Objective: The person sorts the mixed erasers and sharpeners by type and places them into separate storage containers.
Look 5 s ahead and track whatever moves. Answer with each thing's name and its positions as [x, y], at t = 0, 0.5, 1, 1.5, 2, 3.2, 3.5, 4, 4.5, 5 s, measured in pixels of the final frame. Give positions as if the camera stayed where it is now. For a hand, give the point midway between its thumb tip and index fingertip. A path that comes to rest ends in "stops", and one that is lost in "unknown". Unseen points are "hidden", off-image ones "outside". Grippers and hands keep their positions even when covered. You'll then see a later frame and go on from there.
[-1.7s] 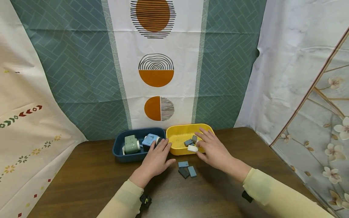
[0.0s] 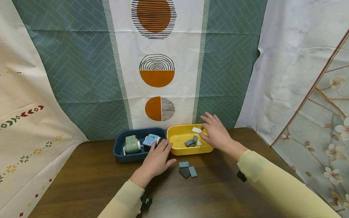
white eraser: [197, 130] [197, 128] [197, 126] [198, 126] [198, 126] [203, 136] stops
right hand: [200, 133] [200, 130] [199, 128] [200, 128] [200, 128] [199, 127] [198, 127] [196, 131] [194, 135] [194, 143]

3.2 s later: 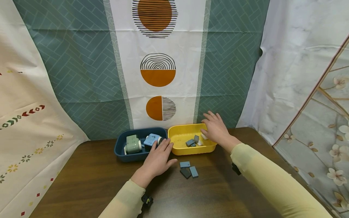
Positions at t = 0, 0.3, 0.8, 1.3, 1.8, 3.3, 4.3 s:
right hand: [200, 126] [199, 127] [198, 131] [196, 135] [195, 143] [196, 164] [194, 170]

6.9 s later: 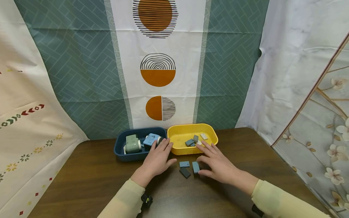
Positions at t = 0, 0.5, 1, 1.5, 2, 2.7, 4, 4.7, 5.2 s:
blue eraser: [196, 167] [195, 165] [195, 159] [194, 151] [194, 143] [192, 135] [192, 128] [191, 129] [193, 133]
right hand: [197, 169] [196, 166] [196, 161] [196, 153] [195, 144] [193, 136] [193, 128] stops

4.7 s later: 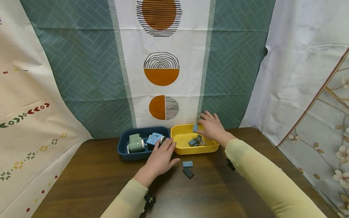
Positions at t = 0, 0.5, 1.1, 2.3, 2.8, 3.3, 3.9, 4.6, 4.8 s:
right hand: [196, 129] [196, 128] [196, 131] [193, 144] [193, 149] [192, 155] [191, 161] [189, 163] [189, 164]

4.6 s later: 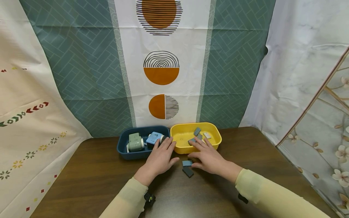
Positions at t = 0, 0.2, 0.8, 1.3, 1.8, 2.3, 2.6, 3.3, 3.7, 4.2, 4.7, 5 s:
blue eraser: [187, 163] [187, 163] [187, 163] [187, 163] [187, 163] [187, 162] [187, 162] [190, 159] [191, 153] [193, 145] [194, 139] [194, 137]
right hand: [189, 163] [189, 163] [189, 165] [189, 164] [189, 164] [190, 163] [190, 162] [193, 160] [194, 154] [196, 147] [197, 140] [197, 139]

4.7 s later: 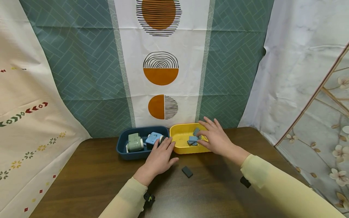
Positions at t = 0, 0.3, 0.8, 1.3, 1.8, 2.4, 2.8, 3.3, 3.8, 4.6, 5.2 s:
blue eraser: [193, 139] [193, 137] [193, 132] [195, 129] [197, 128] [198, 127] [199, 129] [203, 132] stops
right hand: [197, 140] [196, 139] [195, 133] [198, 130] [199, 128] [200, 128] [200, 128] [201, 130] [200, 134] [197, 141] [195, 147]

